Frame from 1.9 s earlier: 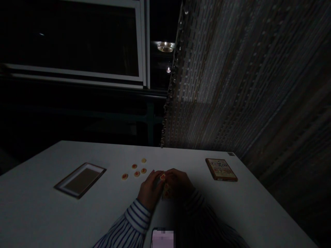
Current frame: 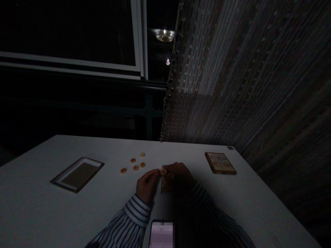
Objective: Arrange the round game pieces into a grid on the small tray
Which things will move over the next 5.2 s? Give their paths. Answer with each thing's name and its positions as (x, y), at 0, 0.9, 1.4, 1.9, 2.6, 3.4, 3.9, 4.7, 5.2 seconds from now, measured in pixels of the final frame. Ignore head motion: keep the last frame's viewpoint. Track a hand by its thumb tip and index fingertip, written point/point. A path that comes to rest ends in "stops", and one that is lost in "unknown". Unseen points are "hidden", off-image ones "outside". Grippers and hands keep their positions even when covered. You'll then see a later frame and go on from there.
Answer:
round wooden game piece with red character: (163, 172) (177, 165) hidden hidden hidden hidden hidden hidden hidden
left hand: (158, 173)/(159, 171) (161, 178)/(163, 175) stops
right hand: (163, 174)/(164, 172) (178, 168)/(177, 164) (178, 172)/(177, 169) (178, 173)/(177, 171) (178, 174)/(177, 172) (178, 174)/(177, 173) (178, 174)/(177, 173) (181, 171)/(178, 168) (182, 167)/(179, 164)

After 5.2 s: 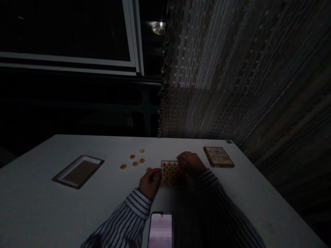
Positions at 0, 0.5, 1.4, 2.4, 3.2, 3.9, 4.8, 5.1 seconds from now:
round wooden game piece with red character: (132, 157) (132, 157) hidden (133, 151) (145, 149) (153, 153) (155, 156) (156, 156)
left hand: (160, 173)/(161, 171) (153, 166)/(154, 166) (133, 156)/(133, 152) (135, 150)/(134, 147) (147, 150)/(147, 145) (155, 154)/(155, 151) (158, 156)/(159, 157) (159, 156)/(160, 157)
right hand: (180, 161)/(177, 159) (175, 160)/(171, 158) (164, 159)/(161, 157) (167, 157)/(164, 155) stops

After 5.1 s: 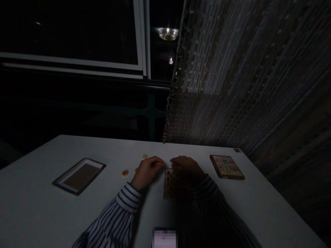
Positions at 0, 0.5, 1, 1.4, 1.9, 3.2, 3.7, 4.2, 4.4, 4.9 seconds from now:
round wooden game piece with red character: (160, 164) (162, 165) (164, 166) (166, 165) (168, 166) (175, 161) (175, 167) hidden hidden hidden
left hand: (164, 165)/(165, 166) (165, 163)/(166, 165) (164, 162)/(167, 164) (166, 163)/(169, 162) (167, 164)/(168, 159) (166, 168)/(168, 166) (166, 183)/(170, 177) stops
right hand: (174, 165)/(170, 161) (174, 165)/(170, 162) (171, 167)/(168, 164) (169, 168)/(167, 163) (168, 167)/(167, 165) (175, 165)/(174, 159) (176, 170)/(174, 165) (175, 174)/(174, 172) (175, 175)/(174, 173) (175, 176)/(175, 175)

